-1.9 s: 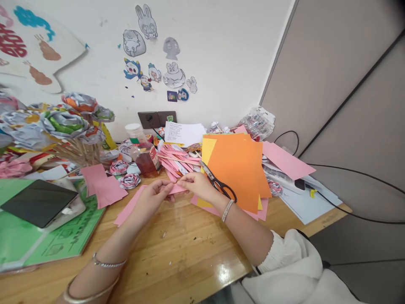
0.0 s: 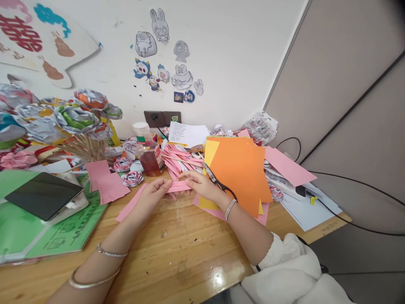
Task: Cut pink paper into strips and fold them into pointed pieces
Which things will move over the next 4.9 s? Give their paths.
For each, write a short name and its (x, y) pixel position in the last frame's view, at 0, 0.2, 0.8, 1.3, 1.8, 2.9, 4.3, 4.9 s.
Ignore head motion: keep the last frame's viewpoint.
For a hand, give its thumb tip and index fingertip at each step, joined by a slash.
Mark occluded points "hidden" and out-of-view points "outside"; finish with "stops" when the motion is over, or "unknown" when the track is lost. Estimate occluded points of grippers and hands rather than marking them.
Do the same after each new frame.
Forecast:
narrow folded pink paper strip: (178, 186) (179, 187) (177, 189) (177, 186) (177, 183) (171, 181) (170, 182) (168, 183)
left hand: (176, 183)/(177, 189) (175, 184)/(176, 190) (179, 184)/(178, 190) (179, 185)/(180, 187) (174, 183)/(177, 182) (168, 177)/(170, 184) (167, 176)/(168, 193) (176, 180)/(174, 197)
right hand: (184, 182)/(177, 180) (186, 181)/(179, 178) (183, 184)/(177, 182) (183, 185)/(178, 183) (182, 183)/(179, 182) (178, 181)/(179, 193) (173, 184)/(178, 196) (174, 183)/(179, 197)

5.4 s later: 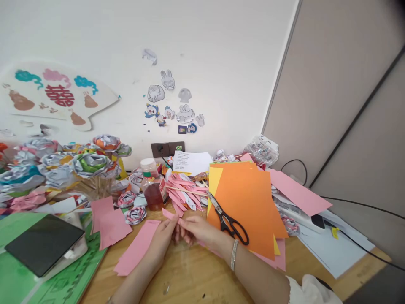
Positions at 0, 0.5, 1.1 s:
left hand: (182, 211)/(180, 231) (177, 210)/(178, 229) (170, 209)/(169, 222)

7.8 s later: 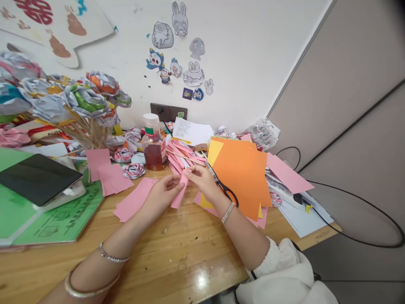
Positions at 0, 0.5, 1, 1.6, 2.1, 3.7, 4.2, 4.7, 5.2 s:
left hand: (187, 182)/(186, 180) (189, 184)/(189, 179) (191, 186)/(191, 187) (192, 186)/(191, 185) (191, 191)/(192, 197) unknown
right hand: (185, 172)/(186, 174) (185, 173)/(186, 174) (184, 174)/(186, 173) (183, 174)/(184, 172) (181, 176)/(181, 176) (183, 176)/(183, 179) (184, 176)/(183, 178) (185, 174)/(185, 176) (180, 179)/(179, 179)

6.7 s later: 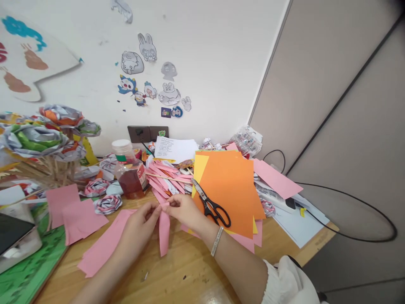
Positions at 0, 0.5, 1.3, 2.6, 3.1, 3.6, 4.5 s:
wide creased pink paper strip: (164, 230) (166, 227) (166, 229) (152, 215) (149, 211) (153, 206) (144, 202)
left hand: (163, 206)/(163, 212) (165, 205)/(161, 211) (161, 207)/(160, 213) (144, 199)/(142, 203) (151, 203)/(155, 210) (150, 199)/(162, 201) (146, 197)/(151, 199)
right hand: (163, 206)/(162, 207) (164, 207)/(163, 208) (163, 211)/(160, 214) (159, 211)/(162, 219) (157, 209)/(159, 216) (158, 207)/(161, 213) (156, 206)/(159, 211)

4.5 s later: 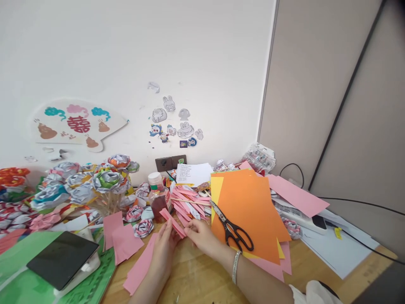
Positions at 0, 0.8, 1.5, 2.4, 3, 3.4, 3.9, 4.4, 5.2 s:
wide creased pink paper strip: (173, 224) (182, 219) (180, 220) (179, 219) (183, 175) (189, 163) stops
left hand: (175, 219)/(179, 221) (181, 221)/(183, 222) (190, 226)/(187, 223) (187, 224)/(185, 223) (194, 180)/(192, 185) (201, 172)/(199, 176) (203, 172)/(201, 175) (200, 172)/(198, 175) (197, 169)/(197, 177)
right hand: (183, 228)/(186, 232) (189, 228)/(190, 230) (187, 224)/(193, 230) (188, 226)/(191, 227) (194, 185)/(197, 189) (203, 175)/(205, 180) (204, 174)/(206, 180) (202, 177)/(203, 186) (204, 176)/(208, 189)

